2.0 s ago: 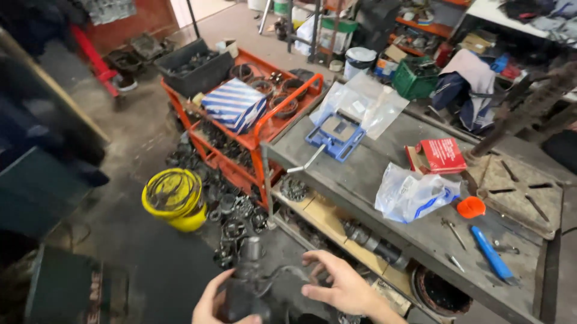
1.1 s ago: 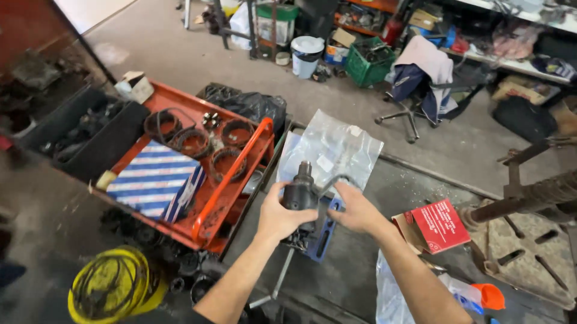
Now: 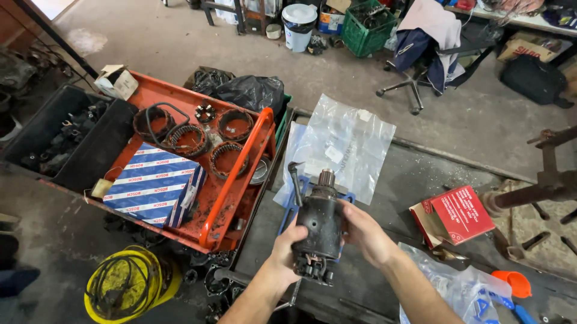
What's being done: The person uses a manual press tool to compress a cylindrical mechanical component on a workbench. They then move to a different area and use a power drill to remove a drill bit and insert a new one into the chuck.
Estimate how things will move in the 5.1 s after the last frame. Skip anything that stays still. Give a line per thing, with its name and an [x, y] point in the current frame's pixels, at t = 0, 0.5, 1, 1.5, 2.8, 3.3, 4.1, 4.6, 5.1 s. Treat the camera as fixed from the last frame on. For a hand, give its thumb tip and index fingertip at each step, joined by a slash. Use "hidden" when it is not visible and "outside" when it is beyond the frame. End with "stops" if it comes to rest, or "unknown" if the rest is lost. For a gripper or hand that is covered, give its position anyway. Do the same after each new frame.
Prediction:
black cylindrical starter motor housing: [319, 229] [327, 244] [322, 255] [314, 265] [321, 284] [311, 286] [331, 198] stops
metal armature with splined shaft: [325, 183] [335, 197] [337, 202] [321, 214] [326, 234] [391, 200] [426, 208] stops
left hand: [303, 229]/[328, 211] [303, 238]/[344, 233] [320, 233]/[332, 237] [286, 235]/[343, 253] [317, 278]/[337, 262] [318, 277]/[319, 263] [346, 192]/[337, 190] [352, 195]/[332, 199] [323, 195]/[305, 195]
right hand: [348, 206]/[327, 201] [343, 201]/[315, 209] [332, 206]/[325, 209] [306, 226]/[318, 221] [309, 229]/[306, 233] [384, 165]/[382, 173] [365, 192]/[375, 180] [358, 215]/[353, 173] [353, 220]/[347, 169]

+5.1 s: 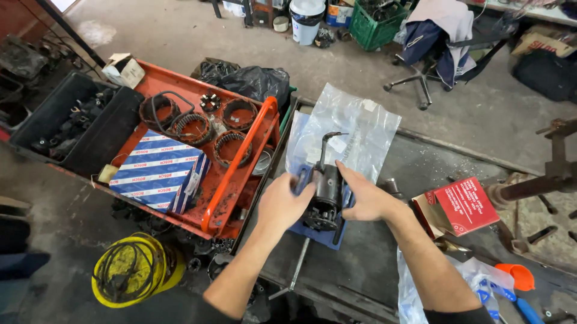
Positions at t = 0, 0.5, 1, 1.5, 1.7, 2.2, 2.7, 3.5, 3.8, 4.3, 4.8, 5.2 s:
black cylindrical starter motor housing: [325, 192] [329, 186] [330, 179] [334, 183] [334, 181] [334, 183] [337, 183] [336, 181] [335, 181] [339, 187] [344, 191] [347, 199]
blue vise with screw handle: [320, 212] [320, 212] [320, 212] [359, 226] [375, 239] [389, 255] [364, 235] [355, 226] [346, 217] [342, 217] [340, 220] [343, 223]
left hand: [315, 186]/[297, 187] [307, 283]/[289, 274] unknown
right hand: [346, 211]/[341, 159] [333, 203]/[338, 162] [338, 198]/[340, 164] [339, 199]/[344, 168] [337, 200]/[347, 169] [339, 203]/[346, 174] [340, 202]/[347, 170] [339, 201]/[348, 171] [339, 200]/[347, 172] [346, 202]/[353, 173] [361, 203]/[345, 164] [367, 201]/[336, 182]

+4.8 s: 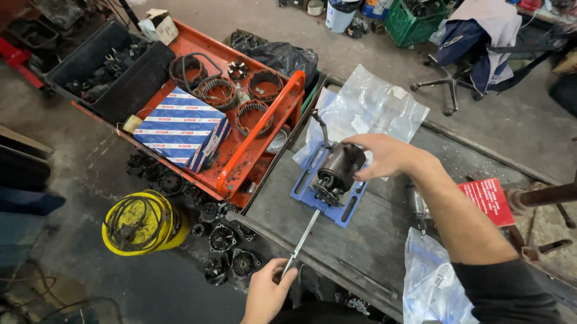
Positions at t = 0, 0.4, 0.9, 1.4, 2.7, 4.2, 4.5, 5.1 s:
black cylindrical starter motor housing: [340, 167] [342, 176] [345, 176] [348, 171] [350, 167] [350, 183] [355, 178] [358, 179]
blue vise with screw handle: [330, 188] [333, 191] [334, 192] [335, 197] [338, 191] [343, 195] stops
left hand: [294, 271]/[288, 262] [305, 276]/[291, 266] [303, 272]/[294, 268] [302, 277]/[293, 272] [304, 280]/[296, 272] [331, 231]/[311, 212] [367, 200]/[340, 158] [367, 200]/[338, 157]
right hand: [355, 179]/[343, 142] [362, 179]/[333, 158] [366, 187]/[342, 161] [358, 197]/[369, 163] [346, 188]/[363, 147] [378, 183]/[381, 172] [379, 181]/[382, 177] [399, 177]/[393, 163]

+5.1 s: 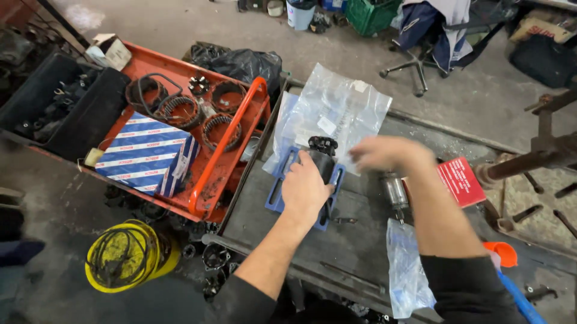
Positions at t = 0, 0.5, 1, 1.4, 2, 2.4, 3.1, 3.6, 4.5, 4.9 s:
black cylindrical starter motor housing: [319, 169] [309, 169] [309, 171] [308, 168] [318, 157] [323, 161] [318, 167] stops
blue vise with screw handle: [302, 190] [302, 190] [301, 189] [298, 189] [306, 178] [312, 179] [309, 185] [308, 186] stops
left hand: [330, 189]/[296, 151] [266, 233]/[255, 237] [273, 276]/[277, 285] [266, 278]/[260, 271] [284, 247]/[291, 252] [304, 257]/[306, 263] [291, 258]/[300, 285] [300, 269]/[298, 278] [270, 284]/[267, 274] [261, 271]/[263, 265]
right hand: [358, 161]/[352, 148] [325, 172]/[316, 143] [323, 174]/[316, 150] [321, 171]/[315, 147] [330, 161]/[324, 137] [338, 164]/[331, 138] [332, 170]/[327, 145] [331, 172]/[327, 148] [322, 184]/[326, 151] [322, 184]/[326, 150]

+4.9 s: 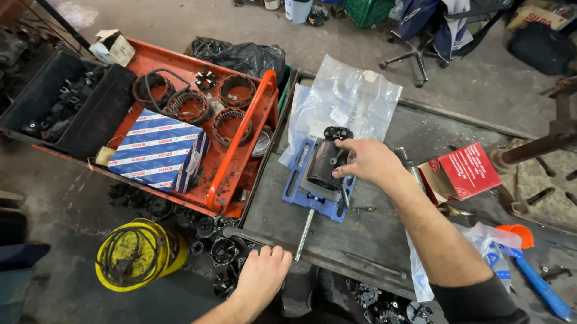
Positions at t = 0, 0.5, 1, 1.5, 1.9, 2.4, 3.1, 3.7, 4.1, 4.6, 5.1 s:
black cylindrical starter motor housing: [328, 164] [327, 160] [328, 160] [326, 157] [328, 160] [316, 161] [320, 158] [331, 163] stops
left hand: [277, 268]/[279, 261] [291, 252]/[269, 243] [296, 251]/[280, 237] [303, 266]/[311, 253] [291, 252]/[311, 273] [289, 262]/[291, 272] [283, 258]/[276, 250] [288, 258]/[280, 252] [290, 261]/[287, 257] [287, 259]/[292, 273] [296, 256]/[282, 256]
right hand: [336, 178]/[338, 144] [334, 175]/[336, 141] [335, 174]/[338, 139] [334, 171]/[338, 137] [336, 173]/[339, 138] [349, 146]/[347, 130] [333, 185]/[339, 135] [336, 189]/[350, 148] [333, 186]/[348, 146] [334, 190]/[346, 147] [333, 192]/[344, 145]

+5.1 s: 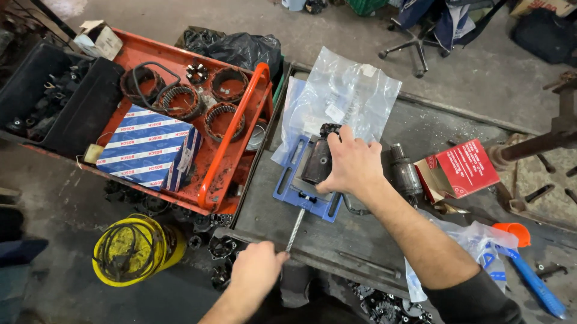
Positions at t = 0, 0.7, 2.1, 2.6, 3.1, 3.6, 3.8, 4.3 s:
black cylindrical starter motor housing: [321, 161] [323, 164] [321, 161] [319, 164] [318, 166] [321, 169] [325, 176] [338, 182]
blue vise with screw handle: [311, 181] [315, 184] [311, 182] [309, 184] [309, 186] [312, 189] [320, 197] [330, 199]
left hand: [286, 257]/[272, 257] [295, 258]/[292, 244] [296, 262]/[299, 275] [283, 274]/[273, 277] [266, 277]/[265, 274] [267, 271]/[265, 265] [300, 289]/[296, 282] [351, 292]/[338, 280]
right hand: [323, 194]/[335, 144] [326, 195]/[336, 146] [321, 192]/[335, 145] [321, 194]/[334, 148] [321, 197]/[334, 150] [329, 198]/[337, 154] [341, 205]/[336, 160] [360, 276]/[357, 245]

